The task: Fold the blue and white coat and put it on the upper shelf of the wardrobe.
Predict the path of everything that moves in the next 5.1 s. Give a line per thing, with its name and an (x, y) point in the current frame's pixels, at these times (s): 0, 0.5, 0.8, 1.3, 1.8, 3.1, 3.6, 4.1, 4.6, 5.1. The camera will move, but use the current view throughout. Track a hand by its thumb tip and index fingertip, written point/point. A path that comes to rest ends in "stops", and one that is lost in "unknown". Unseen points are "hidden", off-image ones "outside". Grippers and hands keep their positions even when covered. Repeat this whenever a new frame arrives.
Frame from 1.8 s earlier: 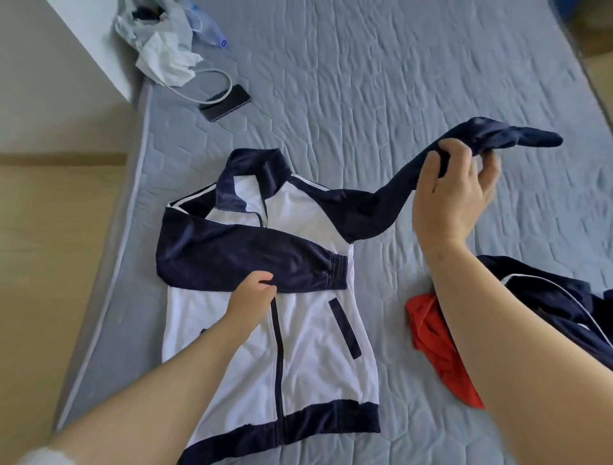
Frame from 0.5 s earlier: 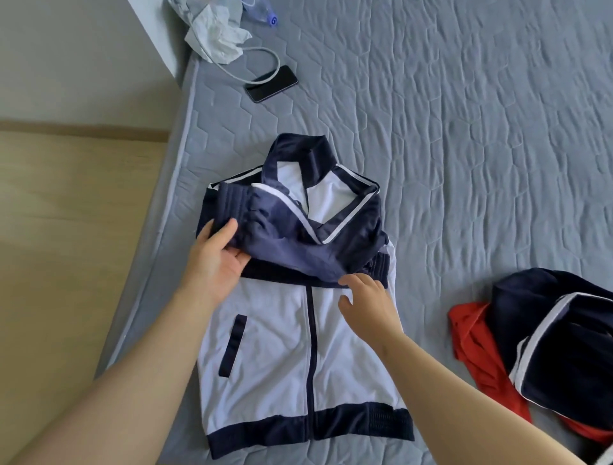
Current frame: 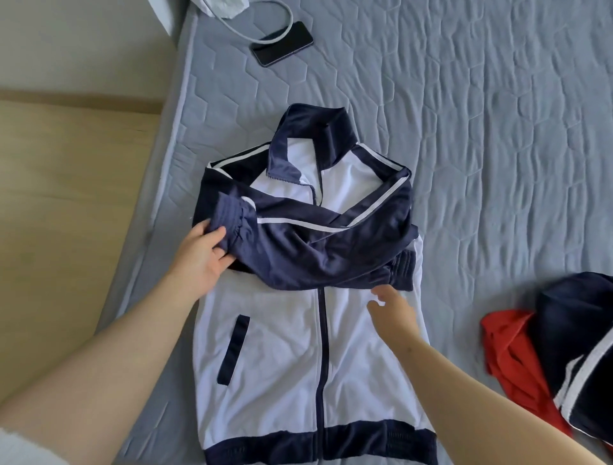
navy and white zip jacket: (314, 283) (315, 276) (317, 273) (315, 281) (314, 282) (317, 328) (319, 283) (320, 278) (316, 283) (314, 285)
left hand: (223, 230)/(227, 217) (211, 238)/(214, 228) (207, 246)/(208, 236) (270, 312)/(280, 289) (280, 464)/(299, 396) (244, 341)/(252, 335) (257, 256)/(266, 221) (251, 220)/(241, 204) (282, 228)/(277, 222) (279, 245)/(297, 232)
right hand: (372, 300)/(371, 286) (387, 222)/(392, 217) (425, 223)/(422, 222) (349, 323)/(346, 298) (341, 452)/(337, 388) (409, 342)/(379, 336) (376, 274)/(362, 237) (371, 235)/(368, 207) (356, 228)/(362, 214) (359, 223)/(361, 219)

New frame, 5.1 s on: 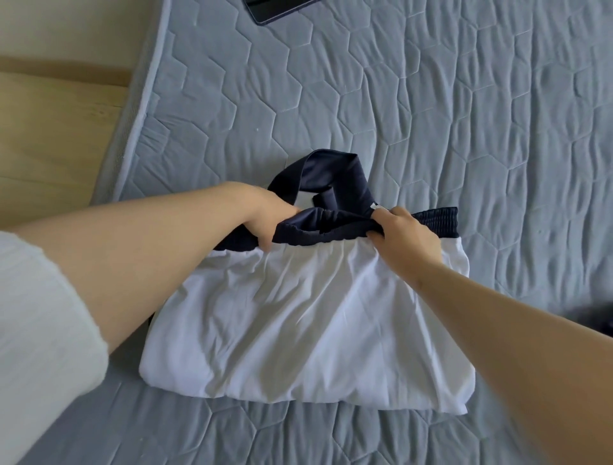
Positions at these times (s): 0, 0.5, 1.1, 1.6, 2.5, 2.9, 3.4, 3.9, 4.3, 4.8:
navy and white zip jacket: (311, 302) (315, 295) (312, 274) (308, 257) (268, 274) (220, 268) (220, 269) (242, 258) (232, 312) outside
left hand: (268, 249)/(292, 232) (260, 242)/(300, 182) (290, 235)/(307, 190) (314, 253)/(314, 217) (262, 272)/(267, 257) (132, 274)/(160, 279) (160, 325)/(150, 308) (210, 283)/(177, 272) (193, 352)/(200, 342) outside
right hand: (373, 224)/(375, 219) (384, 209)/(388, 211) (386, 245)/(382, 198) (439, 272)/(442, 243) (338, 269)/(322, 238) (170, 312)/(167, 284) (267, 310)/(264, 297) (263, 279)/(301, 270) (264, 337)/(283, 326) outside

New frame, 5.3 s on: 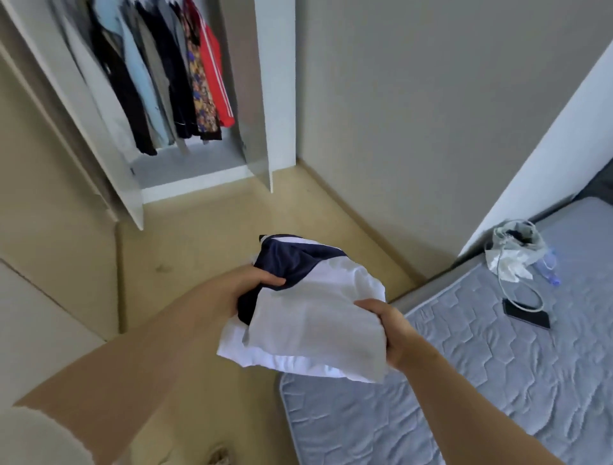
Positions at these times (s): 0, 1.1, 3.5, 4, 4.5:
navy and white zip jacket: (308, 309) (48, 69) outside outside outside
left hand: (288, 288)/(290, 282) (13, 54)/(13, 53) outside outside outside
right hand: (353, 306)/(347, 302) (98, 49)/(96, 60) outside outside outside

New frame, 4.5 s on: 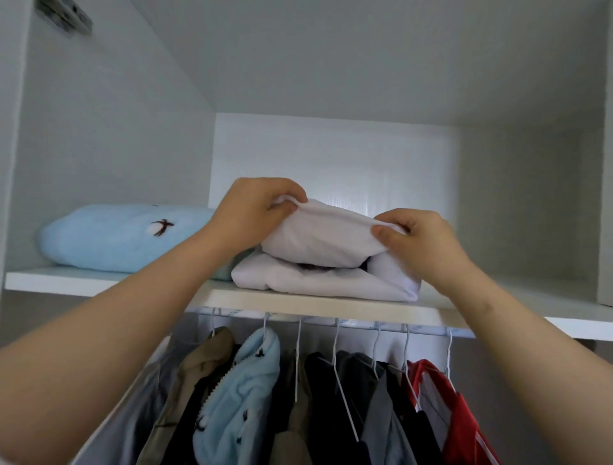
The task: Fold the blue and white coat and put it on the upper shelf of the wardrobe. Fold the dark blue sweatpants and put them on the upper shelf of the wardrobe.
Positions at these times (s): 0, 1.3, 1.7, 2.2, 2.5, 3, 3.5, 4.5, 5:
navy and white zip jacket: (328, 254) (321, 266) (322, 266) (340, 270) (295, 285) (295, 285) hidden hidden hidden
left hand: (288, 199)/(303, 199) (295, 240)/(291, 251) (296, 243)/(291, 257) (315, 248)/(319, 238) (365, 356)/(373, 363) unknown
right hand: (374, 225)/(367, 225) (349, 266)/(335, 247) (349, 266)/(339, 244) (370, 272)/(365, 248) (413, 373)/(408, 341) unknown

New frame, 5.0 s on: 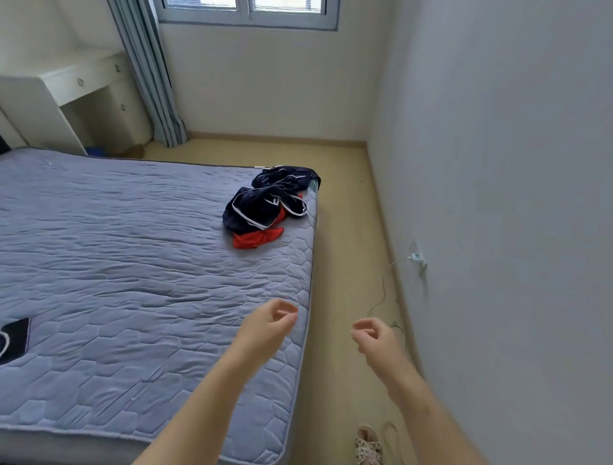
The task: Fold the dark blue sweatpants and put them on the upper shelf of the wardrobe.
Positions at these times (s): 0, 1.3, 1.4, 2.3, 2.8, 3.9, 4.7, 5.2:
dark blue sweatpants with white stripes: (259, 208) (259, 208) (259, 208) (259, 208) (260, 209) (270, 174) (239, 151) (249, 138)
left hand: (294, 315)/(300, 313) (286, 151)/(288, 149) (279, 151)/(282, 148) (267, 171)/(268, 168) (272, 193)/(259, 181) (253, 131)/(256, 128) (228, 107)/(229, 103) (224, 78)/(231, 73)
right hand: (349, 331)/(348, 327) (317, 159)/(314, 158) (309, 156)/(307, 154) (283, 165)/(285, 162) (284, 181)/(285, 176) (275, 147)/(261, 142) (250, 102)/(250, 101) (258, 101)/(248, 102)

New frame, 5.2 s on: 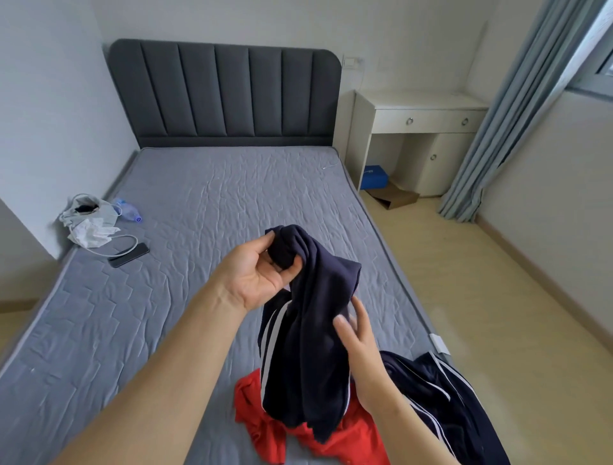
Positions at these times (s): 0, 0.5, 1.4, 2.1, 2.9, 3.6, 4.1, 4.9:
dark blue sweatpants with white stripes: (308, 331) (314, 343) (297, 348) (308, 345) (313, 328) (320, 325) (329, 243) (289, 121)
left hand: (278, 231)/(290, 233) (307, 273)/(301, 249) (318, 288)/(334, 286) (319, 274)/(321, 273) (300, 278)/(298, 283) (315, 275)/(309, 260) (301, 114)/(297, 106) outside
right hand: (327, 315)/(338, 292) (362, 267)/(351, 267) (324, 301)/(325, 280) (338, 289)/(344, 268) (366, 244)/(364, 244) (338, 271)/(345, 252) (341, 121)/(354, 99) outside

